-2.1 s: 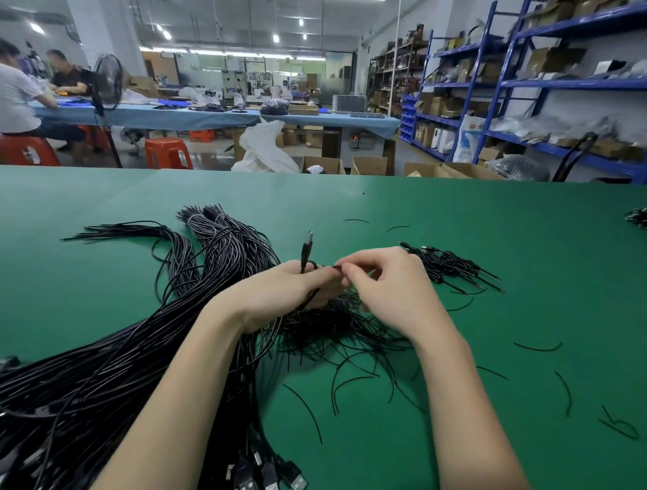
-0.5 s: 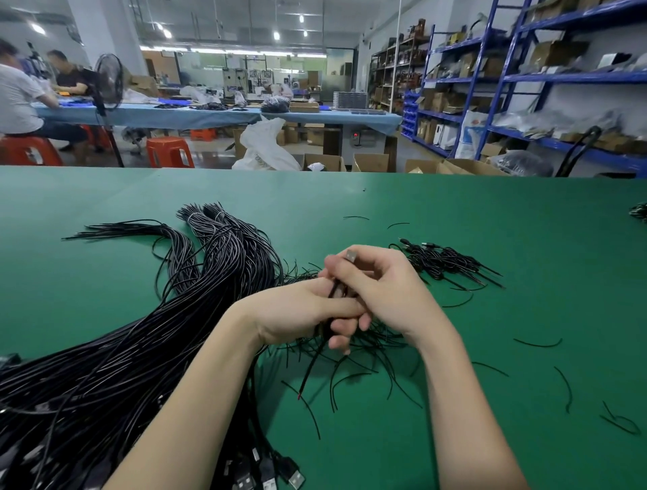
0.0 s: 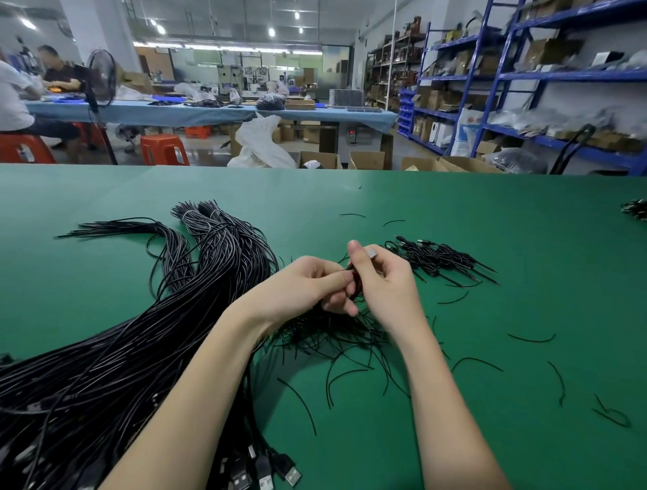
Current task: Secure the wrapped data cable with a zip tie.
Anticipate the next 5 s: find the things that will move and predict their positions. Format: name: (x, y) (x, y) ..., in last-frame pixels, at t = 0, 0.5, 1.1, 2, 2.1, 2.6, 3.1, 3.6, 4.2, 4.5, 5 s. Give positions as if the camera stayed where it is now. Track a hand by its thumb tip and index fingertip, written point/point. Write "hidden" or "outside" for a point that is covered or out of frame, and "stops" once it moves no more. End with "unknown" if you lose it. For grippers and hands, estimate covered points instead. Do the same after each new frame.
black USB data cable: (354, 283) (348, 288) (354, 280) (341, 296) (342, 296) (354, 280) (345, 287) (347, 284) (353, 280) (322, 261) (325, 268)
left hand: (353, 276)/(351, 298) (348, 265)/(349, 285) (340, 260)/(340, 282) (349, 276)/(365, 287) (347, 275)/(364, 288) (350, 273)/(345, 282) (351, 278)/(346, 282) (343, 272)/(351, 292) (349, 279)/(359, 290) (316, 262)/(323, 276) (316, 273)/(323, 283)
right hand: (351, 242)/(357, 278) (345, 267)/(349, 269) (363, 246)/(348, 261) (344, 269)/(325, 276) (345, 271)/(326, 279) (342, 257)/(349, 284) (341, 274)/(340, 278) (343, 266)/(350, 264) (350, 265)/(352, 269) (351, 305)/(353, 301) (363, 280)/(363, 285)

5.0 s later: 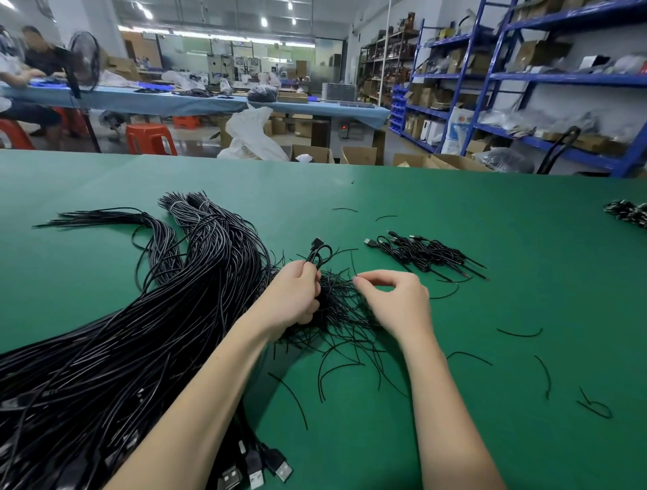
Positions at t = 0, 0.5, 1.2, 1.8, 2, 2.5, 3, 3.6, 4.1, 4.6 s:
black USB data cable: (316, 262) (332, 256) (341, 260) (335, 258) (340, 260) (342, 244) (334, 244) (360, 296) (351, 292) (330, 258)
thin black twist tie: (353, 265) (337, 259) (328, 256) (319, 248) (326, 250) (328, 243) (330, 251) (350, 279) (354, 282) (344, 250)
left hand: (308, 266)/(314, 277) (328, 261)/(334, 276) (331, 265)/(330, 286) (319, 242)/(315, 275) (327, 247)/(328, 270) (329, 241)/(343, 256) (324, 240)/(320, 245) (351, 289)/(337, 296) (355, 290)/(349, 296) (348, 258)/(342, 261)
right hand: (355, 274)/(354, 279) (339, 265)/(338, 258) (331, 271)/(337, 272) (328, 276)/(328, 275) (335, 278)/(335, 278) (341, 260)/(328, 262) (336, 257)/(324, 262) (353, 283)/(346, 282) (354, 281)/(356, 276) (345, 259)/(347, 258)

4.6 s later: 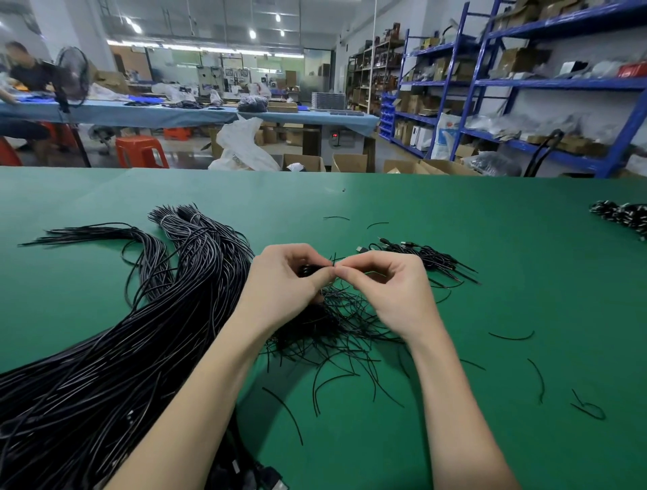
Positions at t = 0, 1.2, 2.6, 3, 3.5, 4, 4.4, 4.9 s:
black USB data cable: (321, 271) (349, 258) (320, 252) (320, 253) (325, 267) (321, 275) (319, 275) (324, 265)
thin black twist tie: (335, 263) (353, 254) (328, 260) (324, 254) (330, 271) (329, 269) (325, 271) (333, 263)
left hand: (339, 270)/(333, 273) (350, 255)/(353, 260) (323, 256)/(316, 248) (326, 255)/(311, 248) (326, 271)/(326, 263) (323, 275)/(332, 274) (321, 274)/(328, 272) (327, 265)/(321, 265)
right hand: (336, 271)/(338, 271) (353, 257)/(352, 260) (338, 264)/(341, 250) (326, 254)/(328, 259) (330, 273)/(333, 280) (331, 272)/(329, 261) (329, 273)/(327, 272) (326, 277)/(326, 276)

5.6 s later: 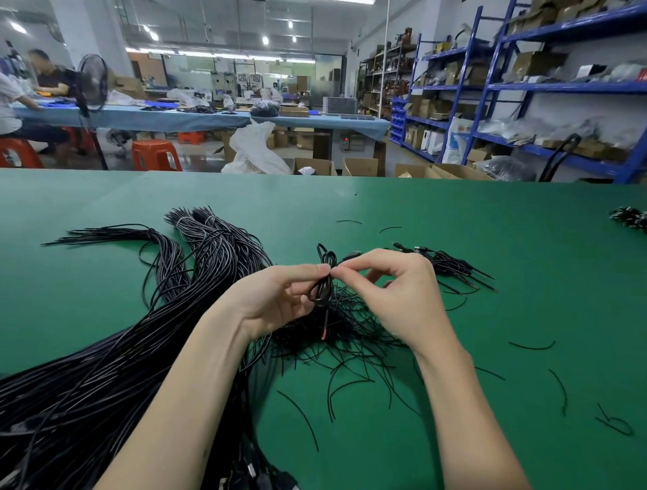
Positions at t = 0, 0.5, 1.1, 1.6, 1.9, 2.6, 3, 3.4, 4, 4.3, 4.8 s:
black USB data cable: (326, 275) (316, 261) (325, 248) (318, 262) (335, 251) (328, 259) (327, 256) (339, 254) (338, 259) (335, 261) (332, 265)
thin black twist tie: (333, 270) (323, 257) (333, 256) (327, 263) (337, 259) (328, 256) (330, 258) (346, 264) (341, 263) (337, 265) (333, 268)
left hand: (331, 274)/(338, 274) (322, 260)/(329, 264) (328, 255)/(330, 252) (323, 261)/(332, 266) (330, 257)/(333, 252) (323, 257)/(332, 260) (324, 257)/(329, 258) (337, 264)/(338, 260) (338, 262)/(327, 259) (331, 268)/(324, 262) (327, 272)/(327, 264)
right hand: (335, 267)/(336, 269) (328, 264)/(326, 254) (329, 262)/(330, 264) (330, 267)/(331, 261) (334, 262)/(339, 264) (339, 258)/(334, 255) (336, 259)/(329, 270) (340, 273)/(338, 285) (362, 258)/(351, 259) (331, 274)/(342, 257) (327, 281)/(334, 265)

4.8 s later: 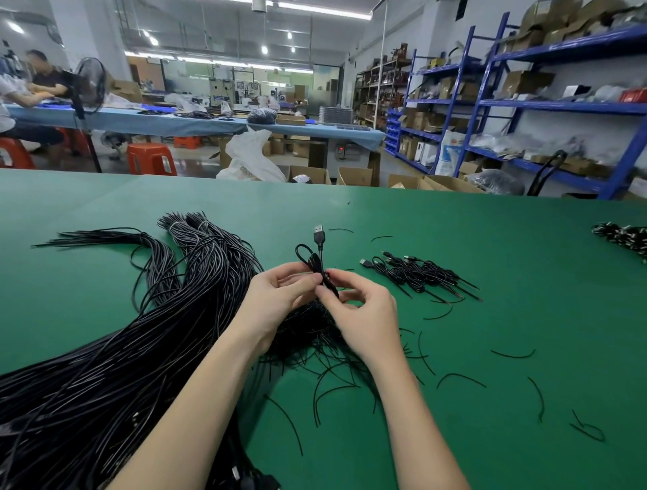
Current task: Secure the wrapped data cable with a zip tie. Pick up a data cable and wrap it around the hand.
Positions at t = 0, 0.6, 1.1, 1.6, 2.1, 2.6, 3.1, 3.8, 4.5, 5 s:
black USB data cable: (320, 272) (354, 273) (366, 270) (380, 264) (378, 273) stops
black USB data cable: hidden hidden hidden hidden hidden hidden (264, 284) (291, 270) (346, 304) (338, 274)
left hand: (318, 279)/(318, 270) (327, 279)/(331, 278) (331, 285)/(336, 286) (334, 289)/(340, 292) (333, 291)/(336, 293) (273, 308)/(263, 297) (268, 307)/(263, 304) (301, 283)/(299, 287) (326, 307)/(322, 318) (328, 271)/(329, 276)
right hand: (317, 287)/(324, 272) (363, 274)/(368, 268) (367, 282)/(368, 277) (365, 276)/(380, 277) (365, 271)/(366, 259) (322, 305)/(315, 300) (315, 315)/(308, 312) (321, 299)/(313, 304) (389, 293)/(389, 295) (353, 278)/(356, 268)

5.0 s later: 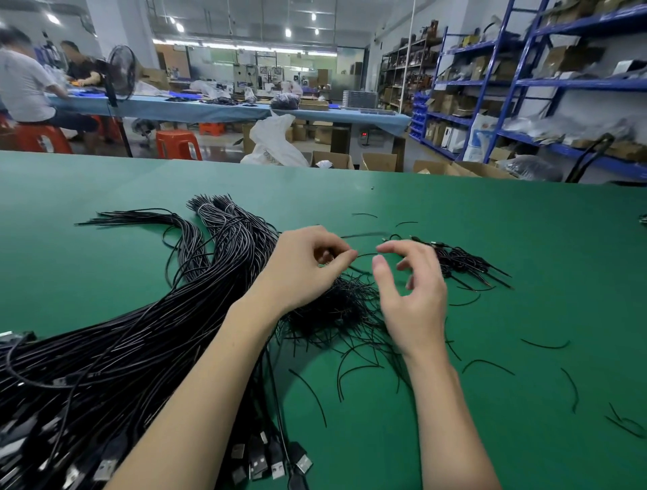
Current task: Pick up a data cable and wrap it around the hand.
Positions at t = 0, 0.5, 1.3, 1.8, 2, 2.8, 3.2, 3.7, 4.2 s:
black USB data cable: (362, 255) (335, 255) (319, 266) (334, 277) (324, 276) (350, 306) (324, 263) (336, 309) (325, 261)
left hand: (353, 252)/(353, 256) (324, 226)/(320, 251) (329, 210)/(380, 253) (349, 283)/(349, 296) (355, 263)/(371, 272) (359, 322)/(363, 335) (337, 237)/(356, 243) (351, 312)/(356, 338) (330, 234)/(353, 241)
right hand: (378, 259)/(381, 249) (341, 266)/(334, 273) (325, 294)/(334, 328) (347, 275)/(340, 277) (356, 263)/(343, 264) (343, 297)/(339, 298) (349, 253)/(339, 266) (341, 276)/(352, 296) (349, 257)/(346, 256)

